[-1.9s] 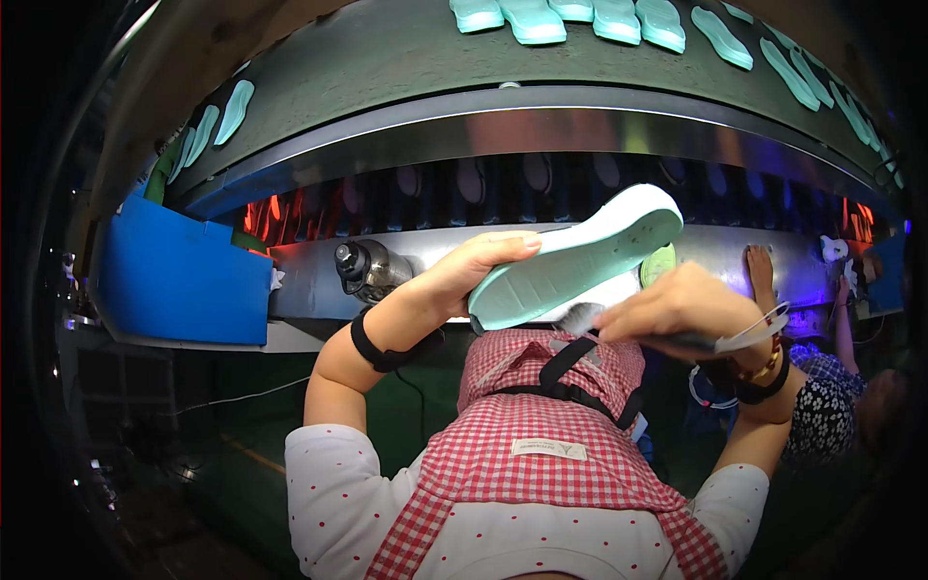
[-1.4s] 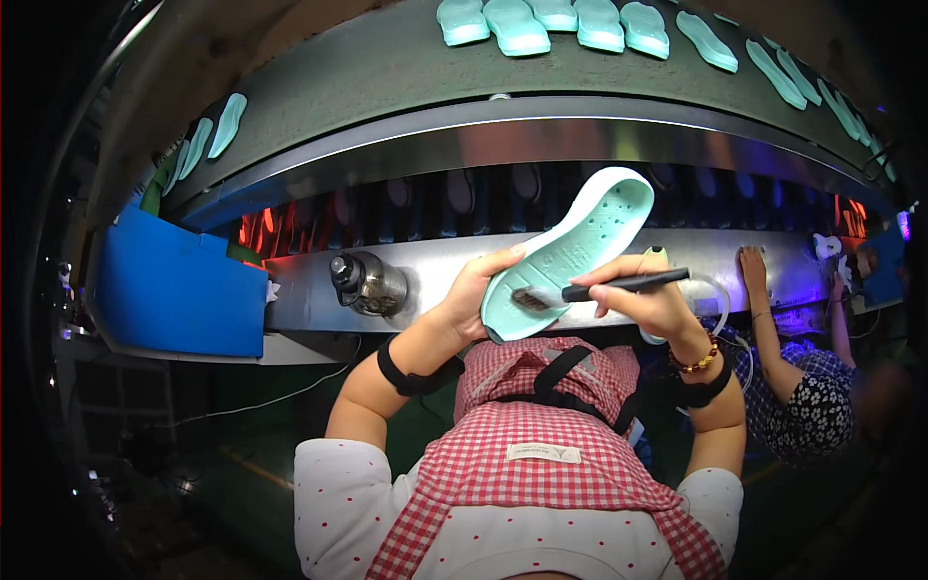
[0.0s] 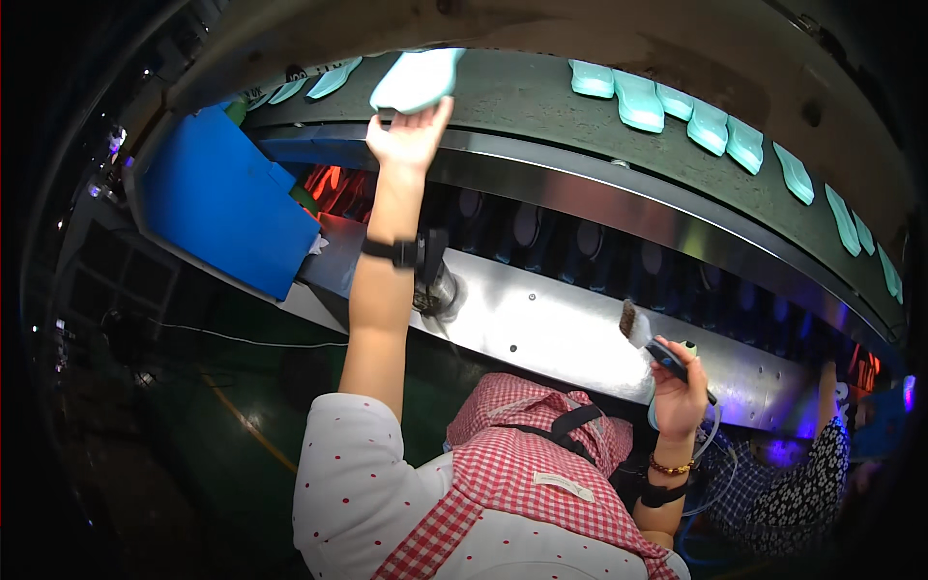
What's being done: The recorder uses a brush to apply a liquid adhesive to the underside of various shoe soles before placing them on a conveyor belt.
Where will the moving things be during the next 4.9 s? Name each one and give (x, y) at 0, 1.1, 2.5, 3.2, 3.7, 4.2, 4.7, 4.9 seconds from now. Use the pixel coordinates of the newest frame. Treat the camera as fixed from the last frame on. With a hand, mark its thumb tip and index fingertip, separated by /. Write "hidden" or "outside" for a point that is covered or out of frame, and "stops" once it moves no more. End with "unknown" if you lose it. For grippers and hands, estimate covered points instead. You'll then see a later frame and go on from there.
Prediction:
mint green shoe sole: (590, 78) (565, 123) (580, 312) (574, 276) (569, 256) (638, 268) (641, 354) (627, 353)
black-handled glue brush: (664, 355) (681, 361) (636, 379) (658, 348) (647, 382) (643, 402) (632, 426) (644, 412)
left hand: (375, 116)/(408, 91) (545, 120)/(543, 113) (542, 269)/(603, 287) (513, 245)/(590, 245) (495, 228)/(596, 225) (572, 274)/(616, 280) (606, 331)/(632, 336) (584, 329)/(615, 338)
right hand: (702, 361)/(675, 343) (685, 365)/(686, 351) (620, 387)/(618, 370) (643, 356)/(647, 337) (637, 398)/(638, 379) (633, 415)/(631, 396) (617, 436)/(614, 428) (636, 426)/(635, 418)

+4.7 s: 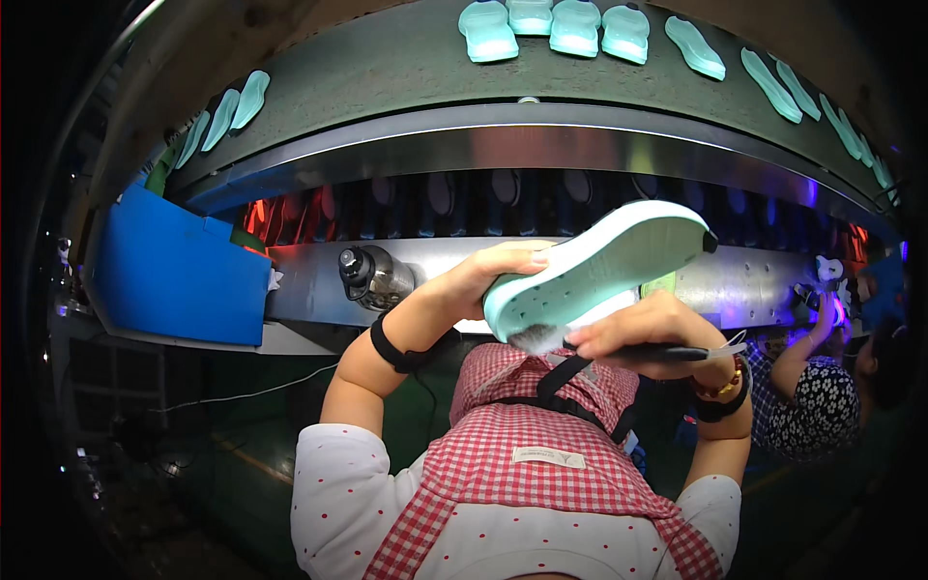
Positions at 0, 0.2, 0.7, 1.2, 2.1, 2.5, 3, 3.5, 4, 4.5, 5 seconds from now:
mint green shoe sole: (597, 270) (582, 274) (545, 278) (523, 278) (492, 242) (480, 216) (504, 171) (519, 163) (527, 173) (575, 253) (558, 250)
black-handled glue brush: (616, 349) (623, 329) (628, 347) (602, 315) (587, 337) (603, 288) (591, 265) (581, 306) (583, 342) (613, 320) (645, 318)
left hand: (547, 256)/(584, 256) (523, 263)/(565, 264) (470, 261)/(519, 271) (465, 219)/(547, 220) (407, 216)/(499, 181) (393, 199)/(479, 162) (457, 197)/(516, 171) (451, 195)/(517, 175) (459, 194)/(511, 180) (532, 244)/(563, 247) (520, 240)/(545, 240)
right hand: (605, 365)/(596, 358) (620, 347)/(615, 338) (612, 372)/(602, 368) (595, 324)/(591, 306) (567, 345)/(560, 328) (596, 309)/(589, 290) (601, 268)/(589, 255) (577, 322)/(570, 304) (576, 358)/(569, 344) (603, 337)/(589, 331) (635, 333)/(612, 315)

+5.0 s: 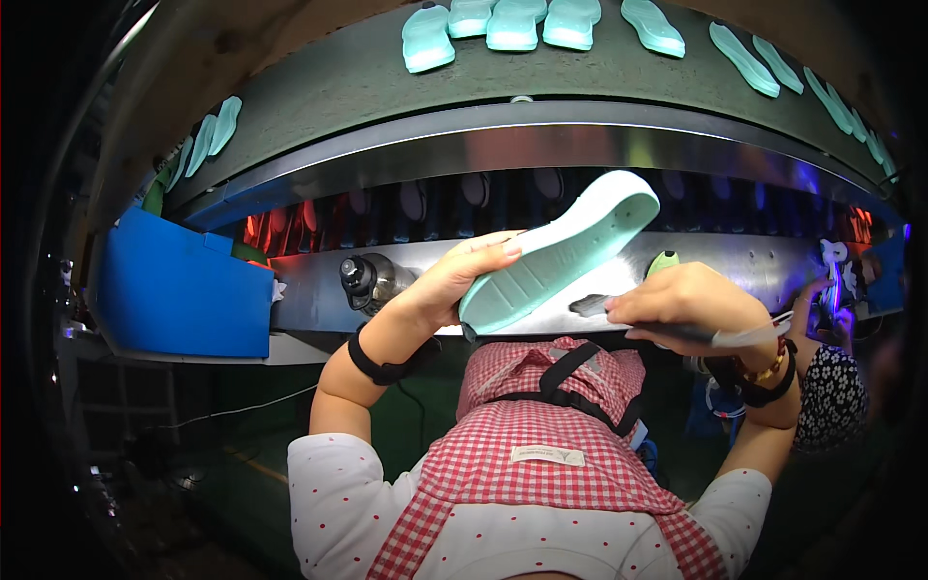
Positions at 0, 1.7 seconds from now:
mint green shoe sole: (561, 255) (273, 107)
black-handled glue brush: (652, 322) (657, 264)
left hand: (521, 248)/(547, 244) (259, 137)/(293, 110)
right hand: (643, 337)/(619, 320) (678, 280)/(669, 253)

